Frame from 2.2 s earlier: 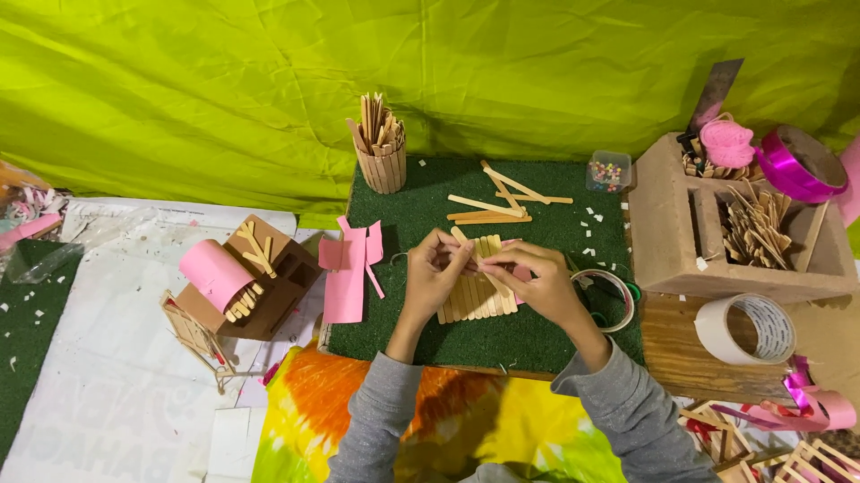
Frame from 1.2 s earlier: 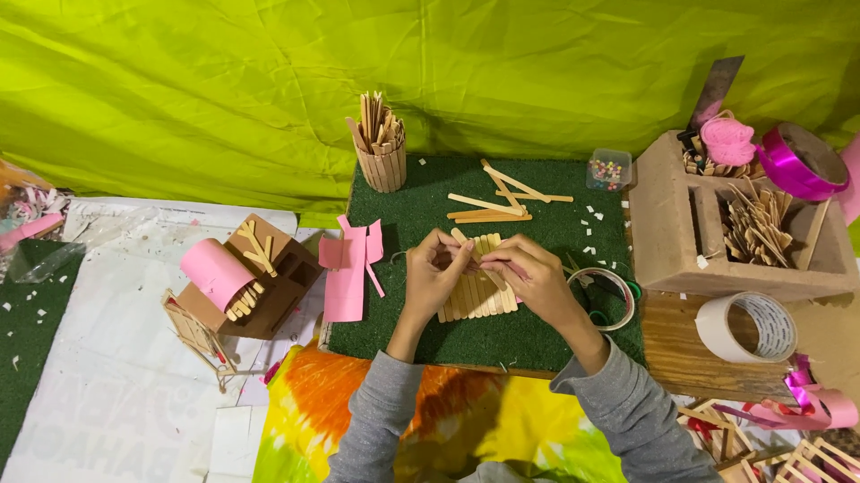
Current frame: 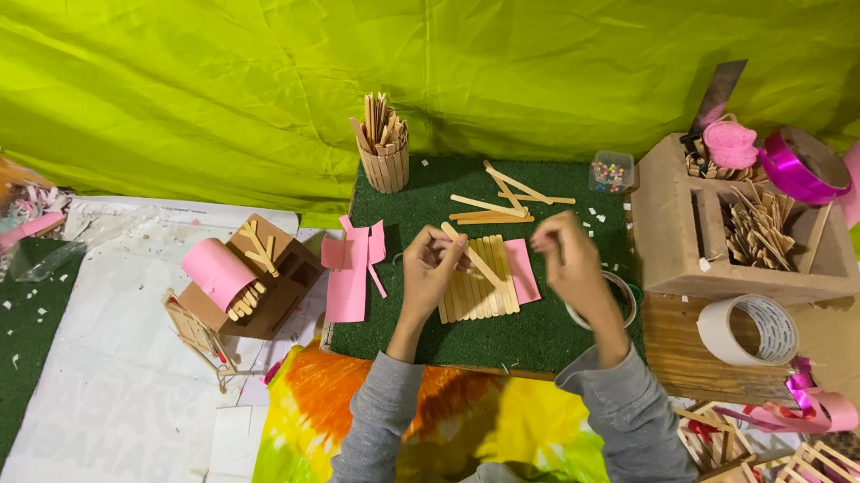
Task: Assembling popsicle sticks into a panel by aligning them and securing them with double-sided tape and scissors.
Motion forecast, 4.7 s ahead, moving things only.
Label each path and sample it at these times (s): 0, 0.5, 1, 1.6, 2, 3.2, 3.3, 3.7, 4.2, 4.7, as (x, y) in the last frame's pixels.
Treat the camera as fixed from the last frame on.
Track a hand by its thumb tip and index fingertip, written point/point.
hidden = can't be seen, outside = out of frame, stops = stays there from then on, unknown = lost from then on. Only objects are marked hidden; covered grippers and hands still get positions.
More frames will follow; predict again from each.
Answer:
wooden popsicle stick: (474, 258) (476, 257) (490, 252) (475, 305) (471, 307) (474, 314) stops
left hand: (463, 238)/(458, 244) (466, 240)/(455, 216) (465, 250)/(460, 227) (436, 316)/(442, 306) (430, 322)/(434, 306) stops
right hand: (543, 233)/(538, 236) (540, 272)/(541, 261) (529, 269)/(531, 260) (511, 298)/(505, 291) (509, 310)/(501, 296) (525, 321)/(510, 306) stops

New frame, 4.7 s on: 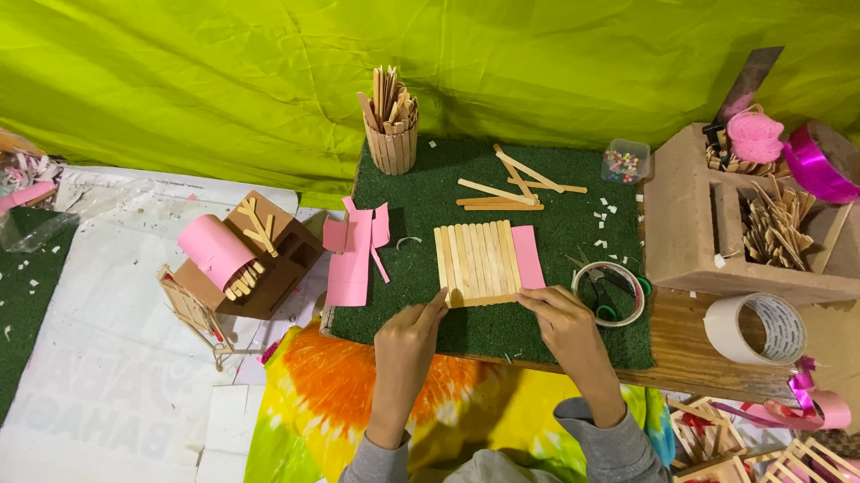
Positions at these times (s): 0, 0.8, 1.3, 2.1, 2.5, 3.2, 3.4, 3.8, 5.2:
popsicle stick panel with pink paper: (481, 263) (481, 263) (481, 263) (487, 260) (490, 261) (455, 274) (450, 276) (450, 281) (453, 259)
wooden popsicle stick: (484, 299) (491, 299) (483, 299) (500, 296) (501, 298) (483, 294) (480, 293) (489, 295) (488, 280)
left hand: (439, 309)/(441, 290) (448, 311)/(449, 303) (468, 321)/(466, 297) (477, 272)/(486, 243) (488, 260)/(484, 226) (426, 262)/(407, 239) (416, 262)/(417, 243) (407, 269)/(410, 250) (444, 287)/(446, 273)
right hand: (536, 315)/(519, 297) (530, 312)/(528, 284) (487, 329)/(484, 302) (470, 320)/(477, 308) (454, 330)/(475, 308) (466, 323)/(505, 266) (485, 297)/(504, 260) (483, 297)/(482, 289) (483, 278)/(484, 270)

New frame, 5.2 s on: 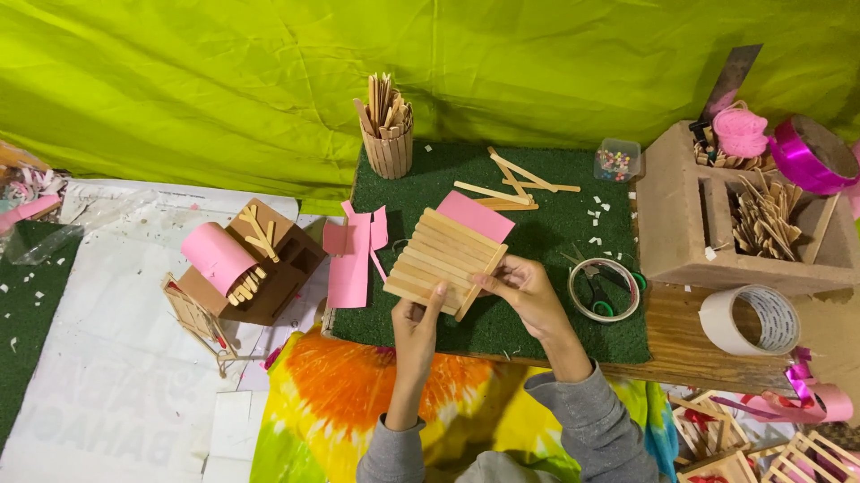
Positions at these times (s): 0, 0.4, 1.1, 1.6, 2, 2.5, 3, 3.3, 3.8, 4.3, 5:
popsicle stick panel with pink paper: (447, 262) (445, 268) (472, 274) (466, 268) (465, 258) stops
wooden popsicle stick: (481, 282) (482, 284) (461, 233) (455, 230) (467, 218) stops
wooden popsicle stick: (492, 192) (492, 192) (492, 192) (492, 192) (492, 192) (484, 195) (473, 211) (476, 301) (488, 312) stops
thin double-sided tape roll: (603, 290) (603, 290) (603, 290) (603, 290) (603, 290) (603, 290) (603, 290) (603, 290) (603, 290) (603, 290) (528, 307)
left hand: (440, 290)/(442, 277) (434, 294)/(431, 277) (456, 326)/(463, 325) (460, 313)/(455, 302) (466, 295)/(463, 292) (477, 285)/(462, 269) (481, 295)/(469, 281) (448, 292)/(448, 284) (457, 313)/(460, 300) (456, 315)/(456, 303) (497, 320)/(493, 295)
right hand: (478, 280)/(479, 272) (476, 280)/(478, 271) (461, 238)/(463, 233) (456, 236)/(457, 230) (516, 187)/(510, 179) (505, 204)/(503, 201) (500, 228)/(493, 220) (505, 308)/(498, 296) (520, 320)/(512, 313) (518, 325)/(511, 308) (524, 348)/(526, 338)

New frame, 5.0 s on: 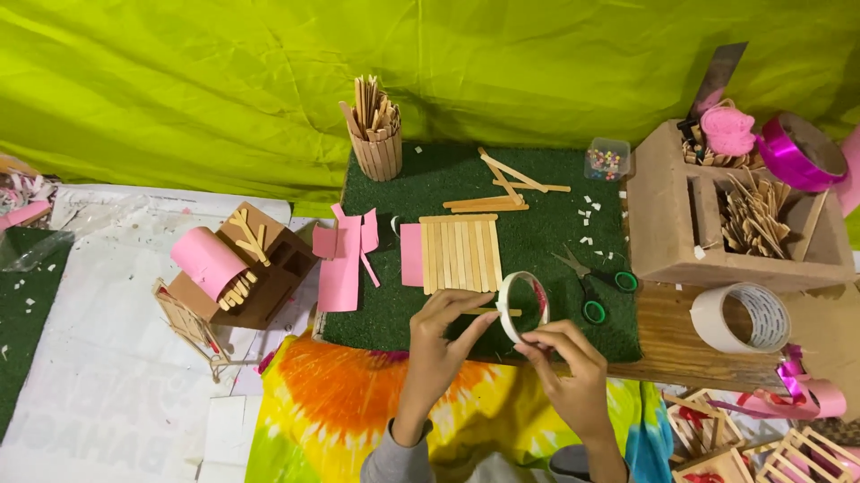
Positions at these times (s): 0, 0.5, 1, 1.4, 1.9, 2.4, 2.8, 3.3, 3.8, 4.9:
thin double-sided tape roll: (524, 307) (505, 318) (508, 326) stops
green and black scissors: (591, 279) (591, 279) (591, 279) (601, 281) (609, 285) (620, 289) (588, 323) (555, 325) stops
left hand: (493, 320)/(489, 296) (490, 319)/(488, 306) (516, 343)/(508, 307) (513, 343)/(504, 304) (513, 343)/(503, 304) (516, 344)/(506, 305) (512, 338)/(505, 301) (513, 343)/(509, 304) (514, 343)/(508, 305) (518, 352)/(510, 312)
right hand: (521, 348)/(523, 338) (504, 359)/(509, 348) (580, 316)/(600, 287) (609, 315)/(633, 290) (623, 312)/(634, 296) (631, 315)/(638, 297) (588, 367)/(595, 322) (569, 357)/(578, 322) (574, 349)/(573, 319) (584, 351)/(584, 309)

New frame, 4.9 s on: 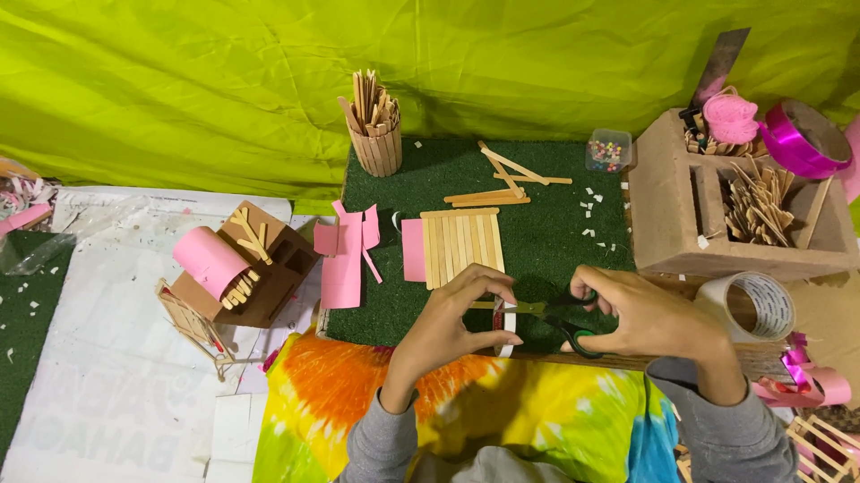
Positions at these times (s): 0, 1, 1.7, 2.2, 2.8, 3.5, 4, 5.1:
wooden popsicle stick: (482, 305) (482, 305) (482, 305) (482, 305) (482, 305) (486, 304) (482, 307) (459, 244)
thin double-sided tape roll: (505, 323) (504, 286) (552, 224) stops
green and black scissors: (556, 314) (588, 286) (598, 309) (572, 310) (608, 300) (612, 291) stops
left hand: (517, 344)/(509, 305) (507, 322)/(483, 271) (583, 293)/(561, 240) (534, 284)/(520, 235) (451, 275)/(487, 277) (460, 288)/(494, 291) (470, 306)/(465, 302) (460, 247)/(472, 245)
right hand: (584, 343)/(583, 301) (601, 325)/(626, 265) (597, 346)/(629, 299) (580, 345)/(599, 297) (604, 309)/(612, 284) (508, 304)/(507, 301) (508, 297)/(505, 297) (487, 248)/(487, 247)

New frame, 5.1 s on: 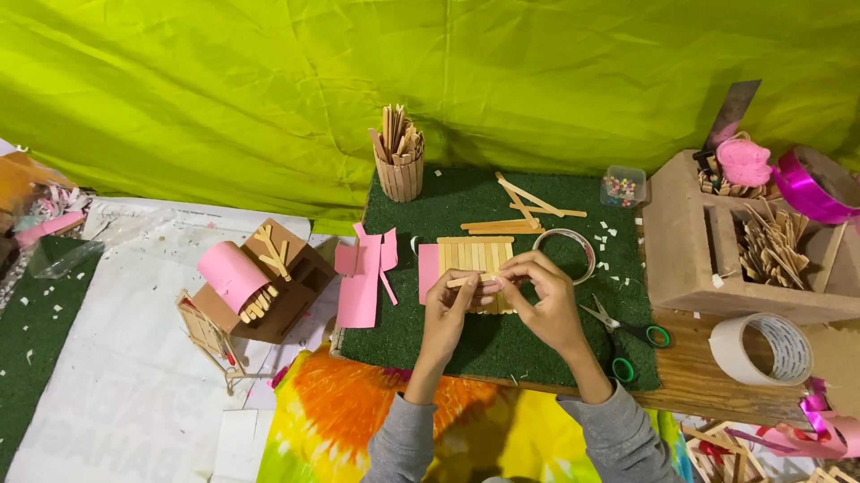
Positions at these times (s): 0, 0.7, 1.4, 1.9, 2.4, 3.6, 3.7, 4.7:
wooden popsicle stick: (477, 279) (479, 285) (478, 286) (481, 288) (484, 283) (490, 295) (490, 296) (495, 306)
left hand: (473, 277)/(484, 274) (486, 287)/(482, 284) (486, 287)/(484, 283) (488, 290)/(490, 284) (473, 281)/(473, 282) (472, 284)/(477, 286) stops
right hand: (500, 279)/(500, 278) (496, 285)/(498, 283) (494, 283)/(506, 289) (503, 289)/(495, 283) (500, 291)/(493, 292) (501, 298)/(498, 295) (501, 297)/(499, 296) (500, 306)/(498, 302)

